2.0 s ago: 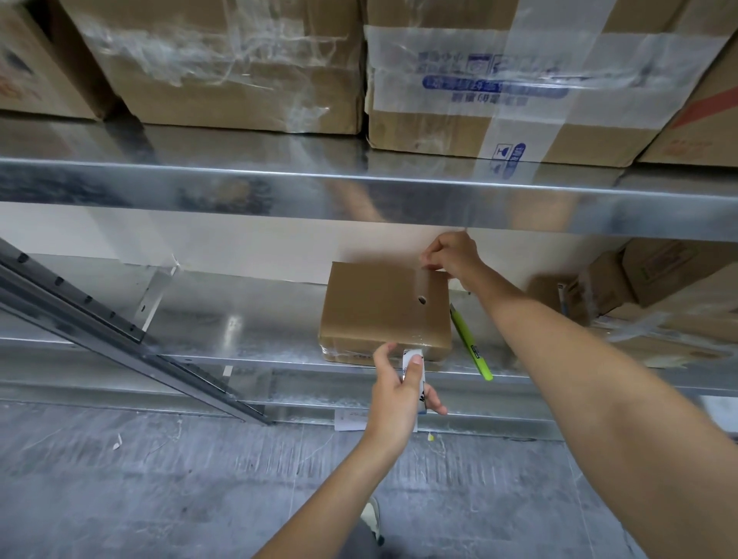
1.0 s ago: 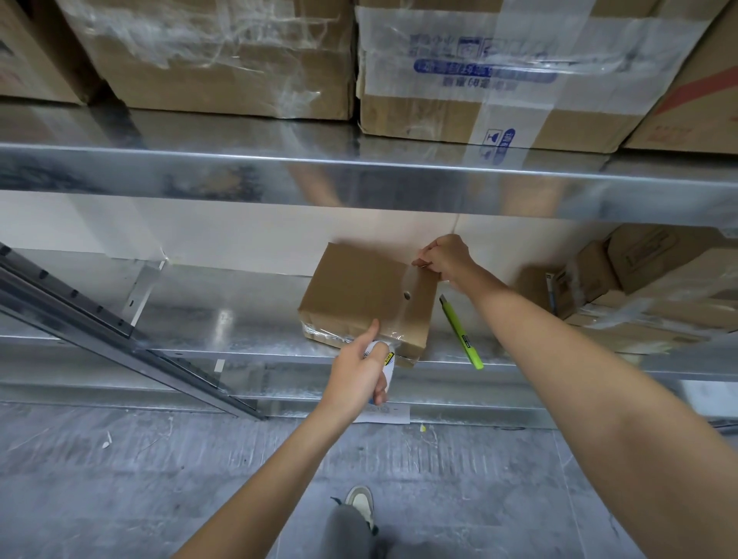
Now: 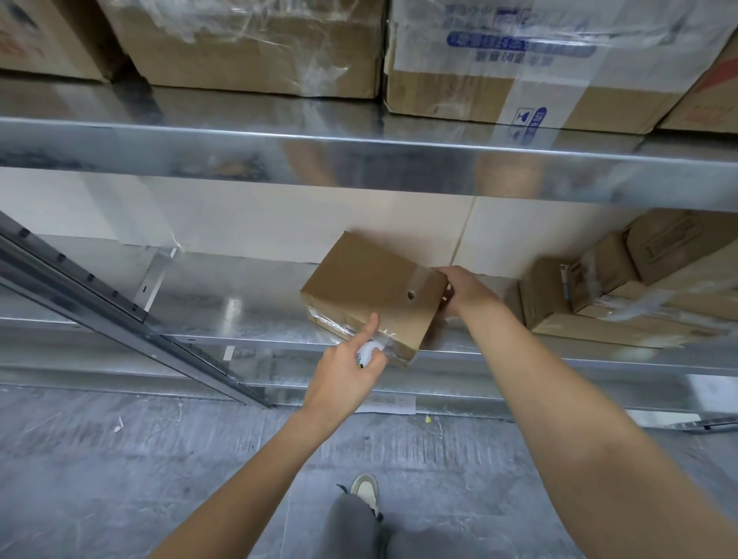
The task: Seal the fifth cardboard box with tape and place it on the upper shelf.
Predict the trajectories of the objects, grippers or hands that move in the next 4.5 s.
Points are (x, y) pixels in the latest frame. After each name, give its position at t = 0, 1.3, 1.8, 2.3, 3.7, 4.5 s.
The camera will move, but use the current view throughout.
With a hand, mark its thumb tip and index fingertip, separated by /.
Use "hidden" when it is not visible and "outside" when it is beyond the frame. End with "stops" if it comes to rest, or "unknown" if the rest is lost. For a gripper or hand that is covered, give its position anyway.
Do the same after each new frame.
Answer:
roll of clear tape: (369, 354) (367, 355) (366, 354) (370, 357) (389, 288) (381, 328)
left hand: (376, 350)/(377, 309) (376, 348)/(377, 310) (378, 348)/(378, 311) (379, 352)/(375, 311) (400, 276)/(397, 287) (393, 317)/(373, 277)
right hand: (424, 279)/(429, 278) (389, 348)/(393, 292) (416, 357)/(383, 319) (397, 364)/(421, 278) (393, 320)/(436, 249) (394, 331)/(430, 241)

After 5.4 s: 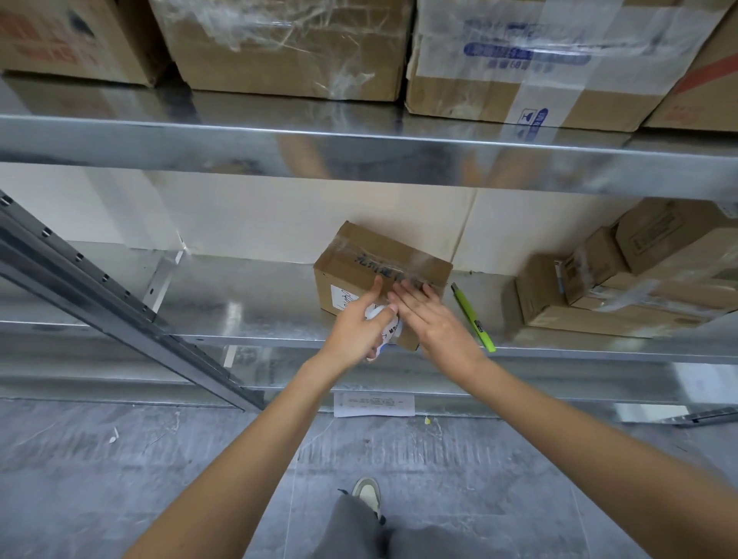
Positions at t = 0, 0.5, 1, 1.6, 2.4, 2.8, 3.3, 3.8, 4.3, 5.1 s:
small cardboard box: (381, 280) (361, 299) (364, 297) (362, 298) (363, 297) (361, 296) (363, 296) (362, 296) (368, 292) (363, 298)
roll of clear tape: (382, 323) (385, 296) (411, 255) (398, 276) (364, 341) (367, 339) (363, 345) (362, 344) (364, 345) (368, 354)
left hand: (392, 305)/(377, 273) (405, 298)/(394, 277) (425, 246)/(417, 261) (411, 255)/(406, 273) (384, 310)/(377, 296) (384, 323)/(374, 309) (381, 330)/(373, 298) (379, 330)/(372, 299) (378, 328)/(374, 299) (378, 314)/(374, 294)
right hand: (419, 320)/(392, 295) (406, 312)/(425, 280) (388, 320)/(428, 269) (381, 339)/(425, 268) (382, 341)/(427, 269) (380, 339)/(428, 267) (387, 323)/(428, 266) (398, 301)/(405, 264) (380, 351)/(378, 307) (388, 355)/(411, 281)

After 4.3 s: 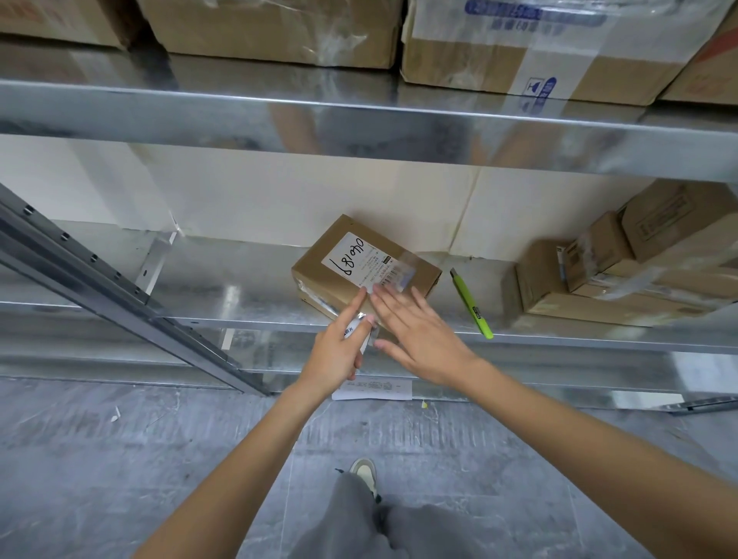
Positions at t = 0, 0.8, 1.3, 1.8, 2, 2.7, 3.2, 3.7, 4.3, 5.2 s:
small cardboard box: (363, 277) (358, 283) (358, 280) (354, 275) (353, 274) (352, 270) (351, 269) (358, 267) (359, 267) (350, 288)
roll of clear tape: (359, 331) (362, 340) (393, 250) (378, 270) (372, 283) (358, 313) (354, 316) (351, 309) (343, 322) (400, 277)
left hand: (373, 314)/(369, 284) (372, 300)/(370, 279) (416, 231)/(410, 232) (403, 232)/(387, 249) (388, 237)/(370, 256) (365, 300)/(366, 261) (366, 295)/(368, 261) (366, 294)/(364, 259) (353, 313)/(351, 322) (426, 250)/(409, 271)
right hand: (375, 336)/(374, 292) (383, 341)/(408, 266) (385, 291)/(425, 258) (363, 314)/(414, 252) (363, 316)/(418, 254) (364, 319)/(415, 253) (367, 323)/(395, 252) (370, 312)/(368, 284) (377, 314)/(359, 286) (352, 325)/(412, 279)

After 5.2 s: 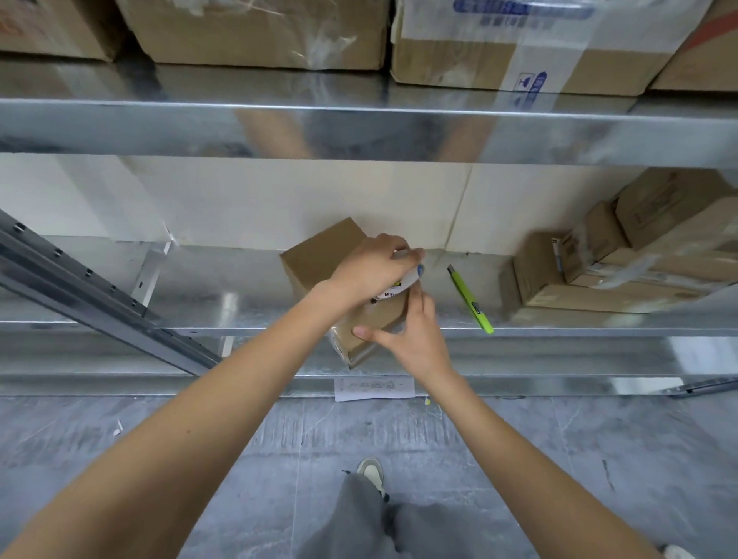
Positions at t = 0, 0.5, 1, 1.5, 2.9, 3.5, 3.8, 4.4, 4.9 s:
small cardboard box: (348, 290) (348, 291) (346, 291) (349, 291) (349, 291) (349, 291) (349, 291) (344, 290) (328, 292)
roll of clear tape: (398, 277) (361, 303) (356, 304) (356, 294) (355, 296) (348, 293) (347, 294) (350, 297) (365, 298)
green utility knife: (470, 300) (470, 300) (470, 300) (460, 290) (419, 289) (467, 279) (448, 287) (450, 294) (450, 294)
left hand: (422, 249)/(406, 271) (391, 280)/(373, 290) (381, 277)/(375, 290) (380, 265)/(376, 282) (380, 266)/(376, 282) (367, 262)/(368, 279) (365, 262)/(368, 279) (365, 263)/(374, 278) (363, 264)/(377, 270)
right hand: (352, 327)/(410, 278) (352, 329)/(416, 276) (385, 306)/(420, 275) (465, 300)/(468, 299) (426, 284)/(423, 297) (478, 290)/(471, 289) (448, 299)/(456, 290) (379, 310)/(388, 274) (388, 288)/(375, 260)

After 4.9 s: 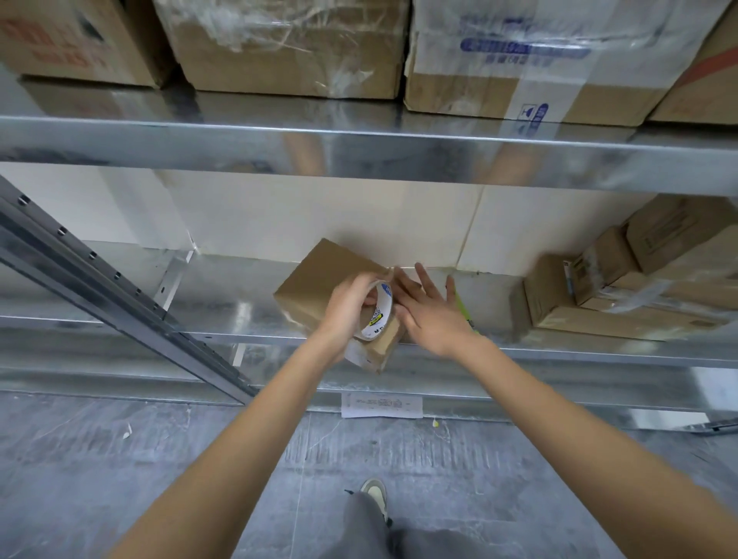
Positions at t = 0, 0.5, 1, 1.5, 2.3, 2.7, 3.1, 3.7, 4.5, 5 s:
roll of clear tape: (375, 310) (357, 292) (356, 285) (359, 262) (295, 259) (241, 306) stops
left hand: (374, 277)/(387, 284) (352, 260)/(365, 266) (365, 269)/(372, 259) (358, 281)/(338, 251) (299, 276)/(289, 246) (254, 313)/(257, 302) (255, 282)/(254, 262) (341, 284)/(341, 261) (343, 283)/(342, 258) (319, 282)/(312, 276)
right hand: (398, 302)/(386, 274) (390, 234)/(381, 237) (363, 259)/(367, 257) (362, 253)/(368, 262) (355, 258)/(371, 252) (368, 313)/(402, 276) (392, 288)/(401, 263) (366, 261)/(379, 236) (366, 339)/(369, 302) (374, 321)/(394, 275)

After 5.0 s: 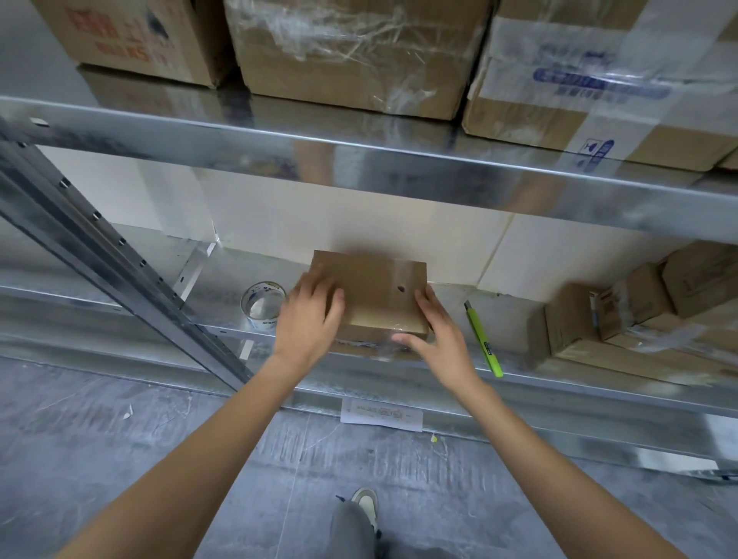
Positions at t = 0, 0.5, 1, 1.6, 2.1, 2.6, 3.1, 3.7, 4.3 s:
small cardboard box: (366, 304) (383, 309) (384, 306) (387, 305) (382, 323) (384, 306) (387, 304) (387, 306) (394, 306)
left hand: (341, 291)/(333, 283) (360, 271)/(348, 248) (374, 294)/(371, 272) (375, 295)/(372, 271) (363, 307)/(358, 267) (372, 303)/(366, 282) (372, 304)/(366, 286) (368, 295)/(353, 263) (373, 285)/(368, 260)
right hand: (391, 335)/(415, 290) (428, 264)/(429, 276) (400, 270)/(412, 245) (388, 351)/(409, 302) (411, 329)/(425, 280) (422, 264)/(432, 246) (389, 323)/(406, 295) (409, 341)/(439, 298) (442, 260)/(451, 276)

